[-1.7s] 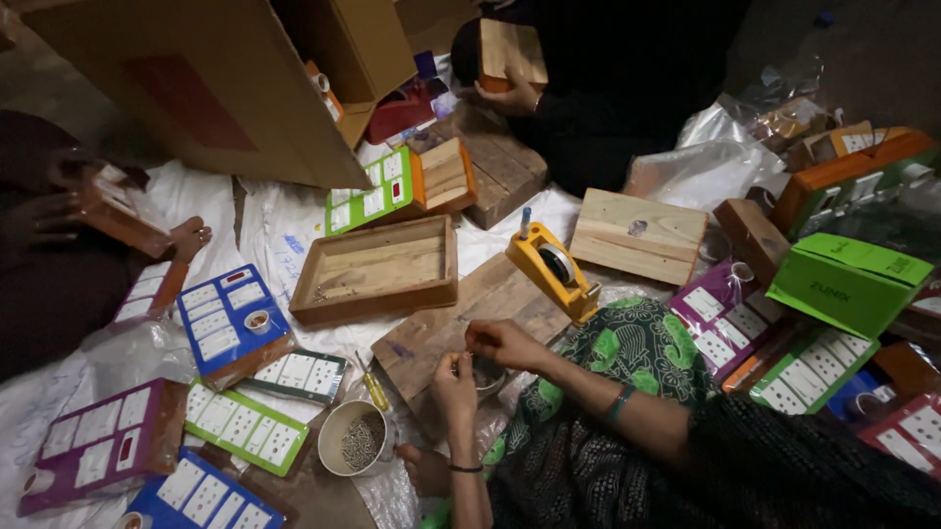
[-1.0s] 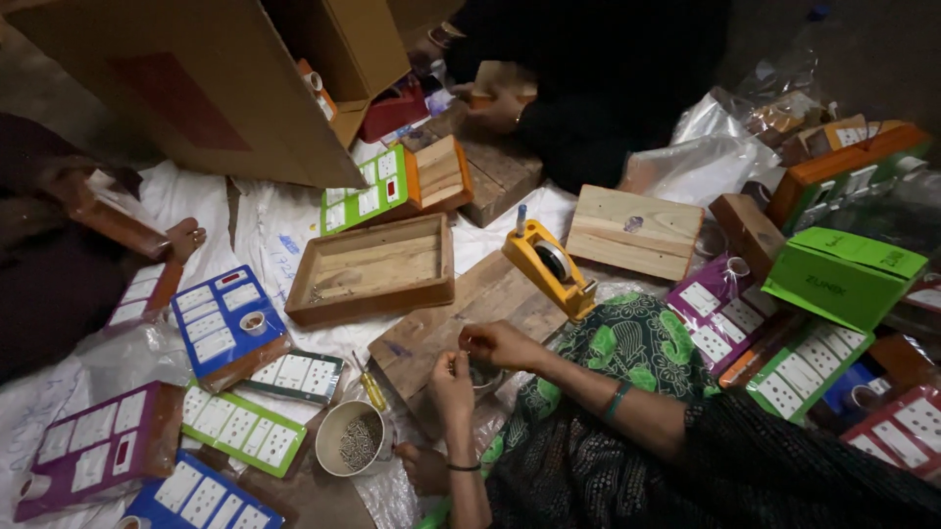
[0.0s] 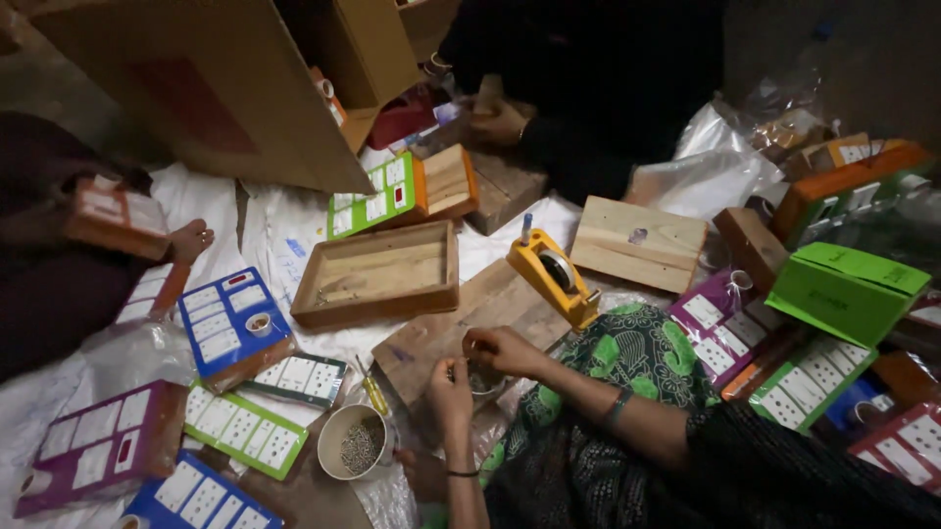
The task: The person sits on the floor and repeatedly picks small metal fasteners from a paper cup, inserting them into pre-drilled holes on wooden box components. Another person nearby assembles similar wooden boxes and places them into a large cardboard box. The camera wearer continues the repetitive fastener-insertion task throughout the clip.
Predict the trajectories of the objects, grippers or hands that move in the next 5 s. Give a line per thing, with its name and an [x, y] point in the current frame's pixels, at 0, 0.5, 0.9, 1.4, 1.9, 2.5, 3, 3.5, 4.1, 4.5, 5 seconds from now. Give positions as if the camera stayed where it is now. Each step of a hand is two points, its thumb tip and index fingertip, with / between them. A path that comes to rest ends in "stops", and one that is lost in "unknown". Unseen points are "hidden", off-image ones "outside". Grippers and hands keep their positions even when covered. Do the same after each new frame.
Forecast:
left hand: [461, 359]/[461, 364] [461, 360]/[462, 364] [456, 358]/[468, 360] [455, 357]/[469, 362] [460, 354]/[478, 354] [466, 354]/[476, 361] [467, 352]/[472, 365] stops

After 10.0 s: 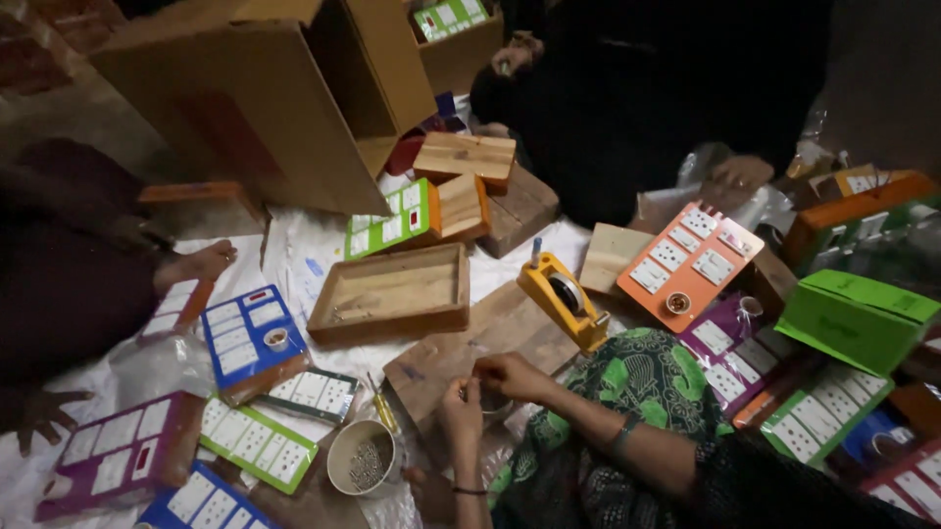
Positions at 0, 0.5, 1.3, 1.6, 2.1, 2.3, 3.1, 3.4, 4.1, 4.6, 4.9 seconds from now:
handful of small metal screws: hidden hidden [482, 416] [481, 418] [478, 430] [473, 435] [470, 411] [470, 409] hidden hidden hidden
left hand: [474, 379]/[472, 385] [471, 377]/[482, 386] [457, 377]/[471, 380] [457, 378]/[476, 380] [452, 392]/[473, 389] [449, 393]/[468, 392] [464, 385]/[469, 393] stops
right hand: [483, 379]/[476, 374] [484, 372]/[482, 371] [475, 399]/[473, 389] [475, 398]/[474, 388] [473, 407]/[474, 395] [470, 408]/[470, 399] [474, 382]/[474, 374] [473, 384]/[473, 379] [483, 378]/[476, 373] [481, 384]/[475, 377] [479, 391]/[469, 376]

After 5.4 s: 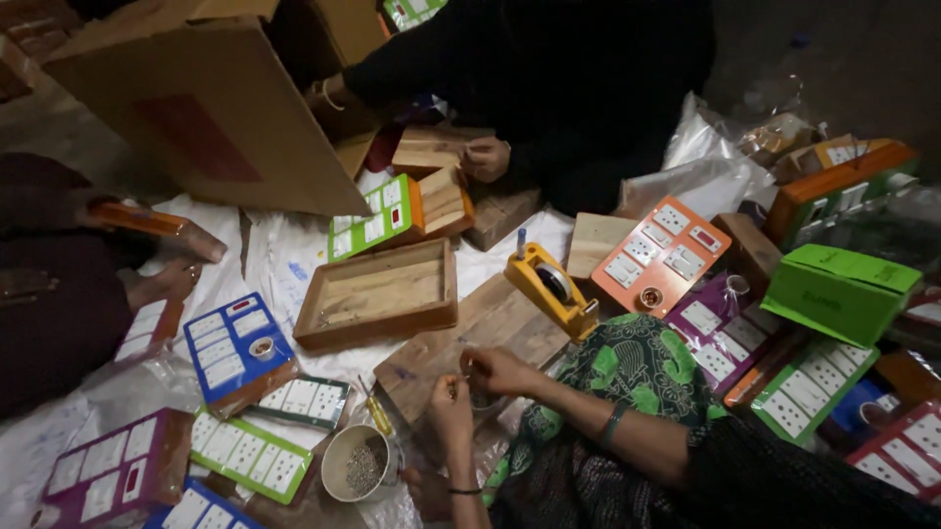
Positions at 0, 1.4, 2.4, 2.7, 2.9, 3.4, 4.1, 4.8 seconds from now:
right hand: [476, 382]/[464, 370] [468, 374]/[465, 370] [469, 389]/[464, 383] [464, 386]/[461, 382] [460, 383]/[464, 383] [475, 354]/[477, 355] [473, 373]/[466, 355] [470, 375]/[465, 366]

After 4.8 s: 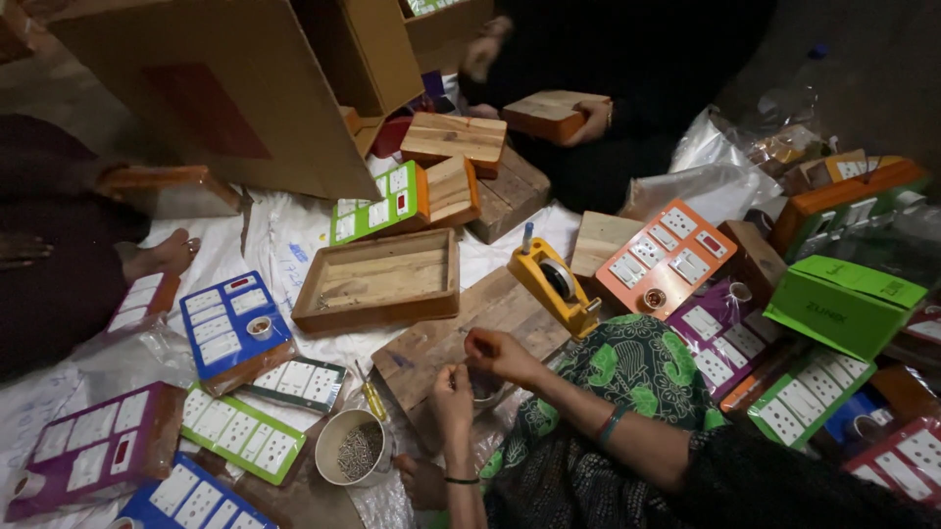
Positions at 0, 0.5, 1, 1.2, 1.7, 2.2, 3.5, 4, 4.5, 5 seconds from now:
left hand: [462, 365]/[468, 371] [461, 364]/[467, 372] [460, 365]/[466, 374] [460, 364]/[465, 372] [452, 362]/[467, 365] [453, 364]/[468, 366] [455, 362]/[474, 363] [458, 365]/[479, 368] [457, 359]/[478, 363] [466, 360]/[488, 366]
right hand: [471, 366]/[465, 357] [479, 373]/[466, 367] [474, 363]/[467, 358] [472, 368]/[466, 363] [473, 347]/[472, 346] [469, 380]/[459, 373] [469, 378]/[465, 371] [473, 380]/[466, 372] [481, 392]/[472, 375] [492, 393]/[482, 379]

